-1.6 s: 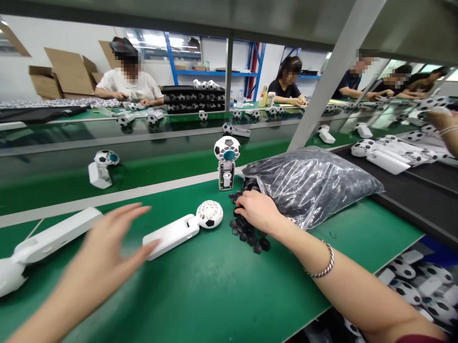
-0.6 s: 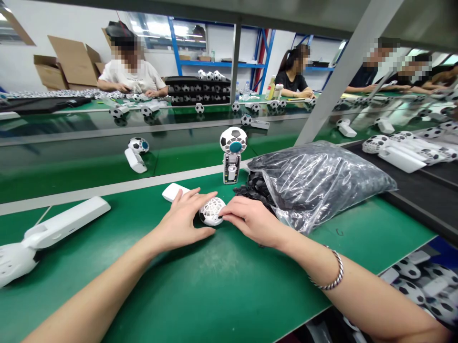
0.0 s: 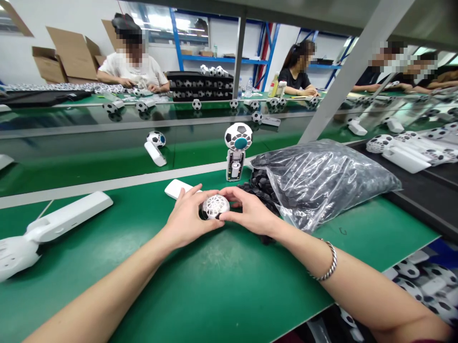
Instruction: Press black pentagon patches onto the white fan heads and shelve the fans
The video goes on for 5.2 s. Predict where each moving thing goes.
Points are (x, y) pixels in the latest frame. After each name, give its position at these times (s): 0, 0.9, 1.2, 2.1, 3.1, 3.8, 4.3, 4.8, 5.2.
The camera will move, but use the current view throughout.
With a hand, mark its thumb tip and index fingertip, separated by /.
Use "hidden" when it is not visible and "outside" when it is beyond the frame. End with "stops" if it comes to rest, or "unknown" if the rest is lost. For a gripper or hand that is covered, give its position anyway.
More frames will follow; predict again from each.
white soccer-ball handheld fan: (204, 203) (206, 204) (208, 201) (213, 202) (214, 203) (205, 212) (212, 214) (215, 212) (191, 212)
left hand: (223, 221)/(219, 194) (224, 221)/(218, 195) (223, 222)/(218, 196) (219, 230)/(224, 200) (225, 227)/(224, 207) (197, 238)/(209, 210) (204, 240)/(220, 214) (217, 230)/(219, 217) (190, 224)/(189, 208)
right hand: (221, 217)/(218, 196) (227, 205)/(231, 199) (243, 202)/(243, 201) (231, 217)/(226, 218) (242, 215)/(241, 213) (222, 220)/(217, 220) (225, 223)/(222, 223) (218, 227)/(221, 227) (219, 226)/(224, 222)

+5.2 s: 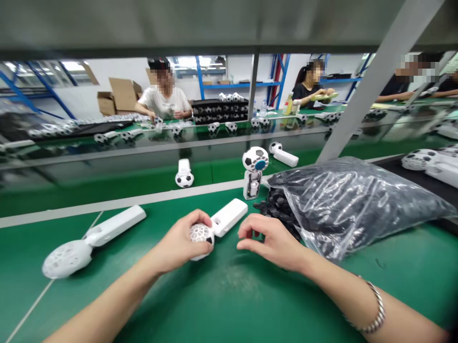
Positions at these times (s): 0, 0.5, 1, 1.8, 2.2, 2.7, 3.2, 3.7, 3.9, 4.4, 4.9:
white soccer-ball handheld fan: (215, 228) (213, 171) stops
white soccer-ball handheld fan: (94, 240) (94, 240) (151, 247) (229, 232) (227, 229) (227, 228) (228, 231) (222, 223) stops
left hand: (211, 239)/(210, 224) (151, 195)/(142, 186) (136, 285)/(157, 234) (241, 241)/(236, 211) (241, 240)/(233, 207) (241, 234)/(235, 209) (240, 238)/(235, 212) (215, 224)/(235, 211) stops
right hand: (238, 243)/(242, 240) (263, 232)/(264, 226) (275, 232)/(269, 235) (260, 221)/(256, 223) (248, 235)/(243, 238) (242, 232)/(240, 213) (246, 228)/(246, 221) (257, 238)/(256, 233) (260, 244)/(259, 239) (257, 238)/(263, 235) (259, 225)/(257, 227)

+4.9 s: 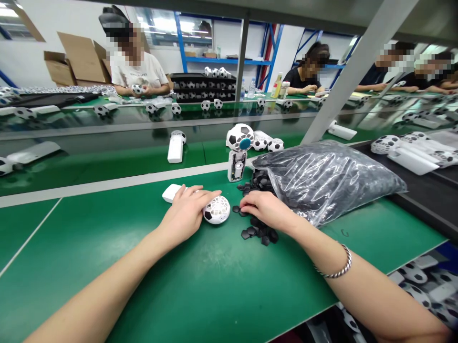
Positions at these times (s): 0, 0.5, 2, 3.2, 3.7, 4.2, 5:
white soccer-ball handheld fan: (205, 206) (207, 205) (213, 206) stops
left hand: (197, 208)/(220, 193) (197, 209)/(222, 193) (221, 233)/(230, 203) (227, 227)/(232, 205) (228, 225)/(229, 207) stops
right hand: (242, 207)/(240, 209) (236, 210)/(239, 209) (247, 217)/(241, 212) (231, 223)/(232, 224) (230, 222)/(235, 220) stops

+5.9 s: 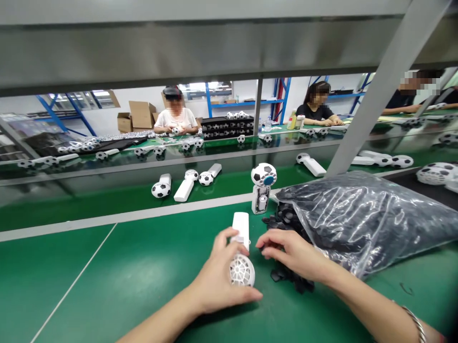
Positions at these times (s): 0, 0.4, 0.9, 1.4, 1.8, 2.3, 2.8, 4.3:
white soccer-ball handheld fan: (241, 253) (244, 253) (245, 252) (245, 253) (226, 232) (231, 234) (229, 238) (249, 170)
left hand: (252, 295)/(247, 257) (246, 287)/(248, 260) (242, 284)/(249, 254) (244, 283)/(252, 247) (207, 215)/(223, 223) (205, 211)/(214, 218) (204, 215)/(214, 225) (235, 197)/(226, 184)
right hand: (264, 248)/(259, 249) (258, 264)/(253, 260) (250, 272)/(250, 268) (245, 271)/(257, 260) (256, 252)/(256, 215) (255, 263)/(254, 233) (255, 268)/(252, 237) (240, 279)/(234, 268)

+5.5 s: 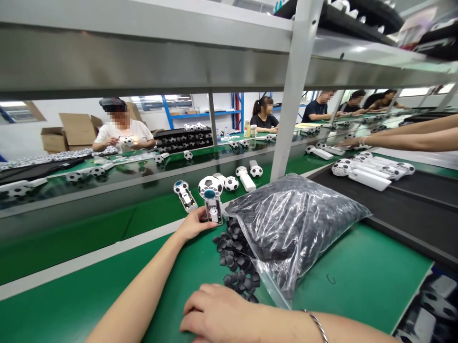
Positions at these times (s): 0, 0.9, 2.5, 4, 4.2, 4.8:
white soccer-ball handheld fan: hidden hidden (91, 298) (178, 287) (178, 285) (175, 284)
left hand: (217, 223)/(215, 211) (202, 262)/(201, 246) (85, 322)/(111, 277) (191, 296)/(192, 257) (192, 296)/(193, 260) (171, 292)/(194, 262)
right hand: outside/(184, 328) (210, 317)/(195, 313) (204, 278)/(198, 280) (195, 294)/(190, 264) (195, 289)/(191, 263) (225, 277)/(222, 275)

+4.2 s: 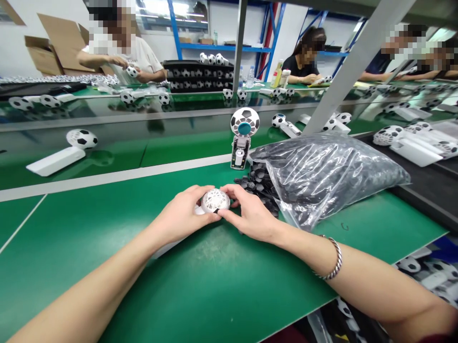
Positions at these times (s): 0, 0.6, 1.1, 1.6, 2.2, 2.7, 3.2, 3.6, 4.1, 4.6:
left hand: (220, 216)/(218, 191) (199, 211)/(219, 193) (199, 208)/(219, 191) (227, 222)/(217, 192) (227, 219)/(216, 194) (225, 224)/(221, 197) (220, 224)/(225, 197) (213, 227)/(223, 203) (222, 221)/(225, 202) (230, 226)/(222, 200)
right hand: (222, 211)/(220, 191) (245, 210)/(242, 208) (242, 209)/(240, 207) (228, 214)/(230, 214) (231, 200)/(234, 196) (240, 199)/(233, 194) (235, 207)/(229, 208) (231, 216)/(231, 217) (225, 217)/(228, 217) (235, 205)/(232, 200)

